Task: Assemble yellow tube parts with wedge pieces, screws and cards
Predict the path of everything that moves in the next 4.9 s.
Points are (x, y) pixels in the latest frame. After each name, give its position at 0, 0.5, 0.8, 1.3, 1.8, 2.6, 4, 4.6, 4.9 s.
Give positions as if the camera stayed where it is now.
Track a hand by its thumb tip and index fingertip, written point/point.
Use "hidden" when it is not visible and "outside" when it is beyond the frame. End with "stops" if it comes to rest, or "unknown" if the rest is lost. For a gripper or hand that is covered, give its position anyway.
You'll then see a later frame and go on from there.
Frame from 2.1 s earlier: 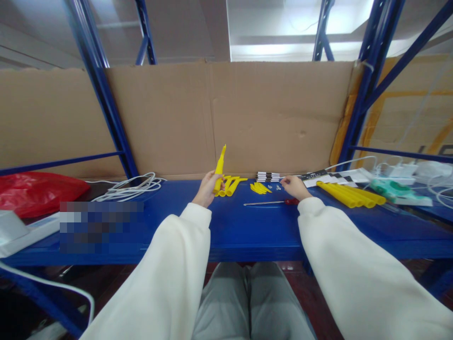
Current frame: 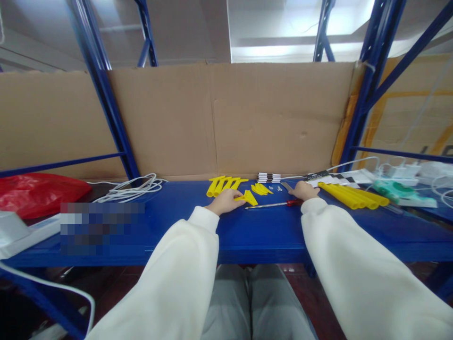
flat metal blade: (287, 187) (287, 187) (287, 187) (288, 188) (288, 175) (246, 188) (252, 191) (254, 197) (258, 199)
left hand: (246, 200)/(246, 200) (246, 201)/(245, 200) (246, 201)/(245, 201) (245, 201)/(245, 201) (245, 201)/(246, 200) (244, 197)/(243, 193) (245, 199)/(244, 191) (244, 202)/(252, 197) (247, 203)/(256, 198)
right hand: (288, 192)/(294, 188) (287, 191)/(293, 187) (288, 192)/(294, 187) (282, 184)/(294, 187) (290, 174)/(289, 178) (254, 190)/(256, 194) (250, 197)/(259, 199) (249, 191)/(257, 197) (252, 190)/(257, 194)

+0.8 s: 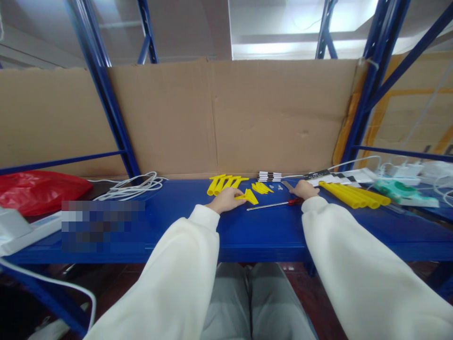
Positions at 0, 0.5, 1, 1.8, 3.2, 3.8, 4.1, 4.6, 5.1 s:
flat metal blade: (288, 186) (289, 186) (289, 174) (247, 187) (253, 190) (254, 196) (259, 198) (255, 194) (254, 197)
left hand: (246, 200)/(246, 199) (246, 200)/(246, 199) (246, 199)/(246, 199) (244, 196)/(243, 192) (245, 198)/(245, 189) (245, 200)/(253, 196) (248, 202)/(257, 197) (246, 199)/(253, 193) (245, 201)/(251, 196)
right hand: (289, 191)/(295, 186) (283, 183)/(294, 186) (291, 173)/(290, 177) (255, 189)/(257, 193) (251, 196)/(260, 197) (250, 190)/(258, 196) (253, 188)/(258, 192) (267, 184)/(265, 186) (270, 190)/(269, 191)

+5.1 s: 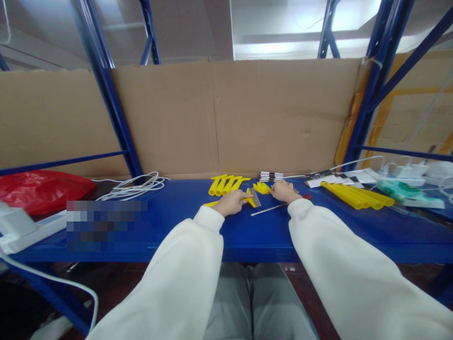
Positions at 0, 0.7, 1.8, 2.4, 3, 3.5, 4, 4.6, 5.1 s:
yellow wedge piece: hidden (269, 184) (262, 187) (258, 191) (252, 189) (253, 189) (253, 193) (256, 198) (256, 198)
right hand: (272, 190)/(271, 191) (276, 185)/(275, 185) (263, 185)/(264, 184) (254, 187)/(259, 180) (252, 191)/(252, 182) (251, 191)/(251, 183) (256, 186)/(256, 182) (252, 191)/(252, 187) (253, 191)/(254, 186)

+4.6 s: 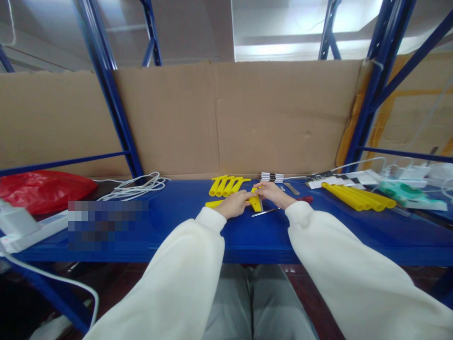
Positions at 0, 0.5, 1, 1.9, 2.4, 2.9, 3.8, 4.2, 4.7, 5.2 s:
flat metal blade: (260, 201) (261, 202) (256, 196) (255, 193) (256, 194) (258, 198) (259, 201) stops
right hand: (252, 192)/(253, 188) (253, 192)/(254, 187) (252, 195)/(249, 185) (256, 197)/(252, 185) (254, 201)/(250, 187) (286, 189)/(278, 187) (278, 189)/(271, 189) (277, 190)/(273, 193) (275, 191)/(274, 193) (257, 191)/(257, 194)

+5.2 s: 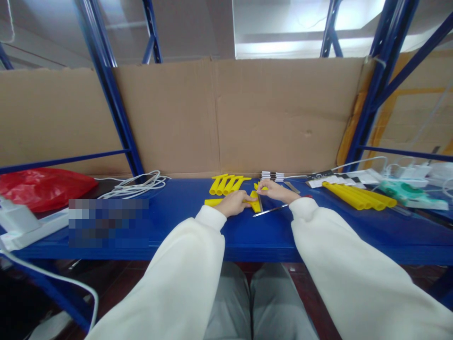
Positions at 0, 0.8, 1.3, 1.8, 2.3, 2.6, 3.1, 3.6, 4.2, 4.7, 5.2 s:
flat metal blade: (260, 201) (262, 204) (261, 204) (262, 205) (262, 204) (262, 204) (262, 204) (262, 202) (261, 201) (257, 192) (253, 183)
yellow wedge piece: (256, 200) (257, 202) (256, 202) (257, 203) (257, 202) (257, 202) (257, 202) (257, 201) (256, 200) (252, 189) (250, 185)
left hand: (251, 206)/(256, 201) (250, 206)/(257, 203) (251, 206)/(257, 202) (250, 205)/(258, 204) (250, 205)/(257, 202) (250, 205)/(257, 201) (251, 205)/(257, 202) (251, 205)/(257, 201) (249, 203)/(255, 192) (245, 193)/(252, 186) (247, 189)/(248, 187)
right hand: (257, 190)/(257, 193) (255, 192)/(253, 196) (255, 192)/(253, 196) (255, 192)/(252, 195) (255, 189)/(252, 182) (254, 189)/(252, 182) (253, 192)/(251, 184) (255, 188)/(253, 185) (250, 196)/(254, 197) (255, 184)/(256, 187) (285, 188)/(278, 186)

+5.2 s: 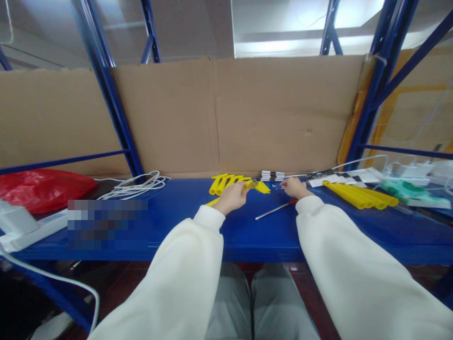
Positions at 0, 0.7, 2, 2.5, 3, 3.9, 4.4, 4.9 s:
yellow T-shaped tube handle: (231, 195) (230, 196) (245, 202) (240, 205) (240, 205) (241, 205) (242, 209) (243, 209)
left hand: (247, 188)/(248, 186) (248, 193)/(248, 192) (251, 185)/(251, 178) (248, 191)/(248, 185) (248, 191)/(251, 185) (249, 190)/(250, 186) (252, 196)/(253, 192) (254, 196)/(257, 192)
right hand: (285, 187)/(278, 186) (282, 188)/(279, 191) (279, 191)/(279, 192) (277, 194)/(276, 195) (278, 193)/(276, 197) (278, 194)/(274, 198) (271, 189)/(267, 189) (257, 193)/(258, 190)

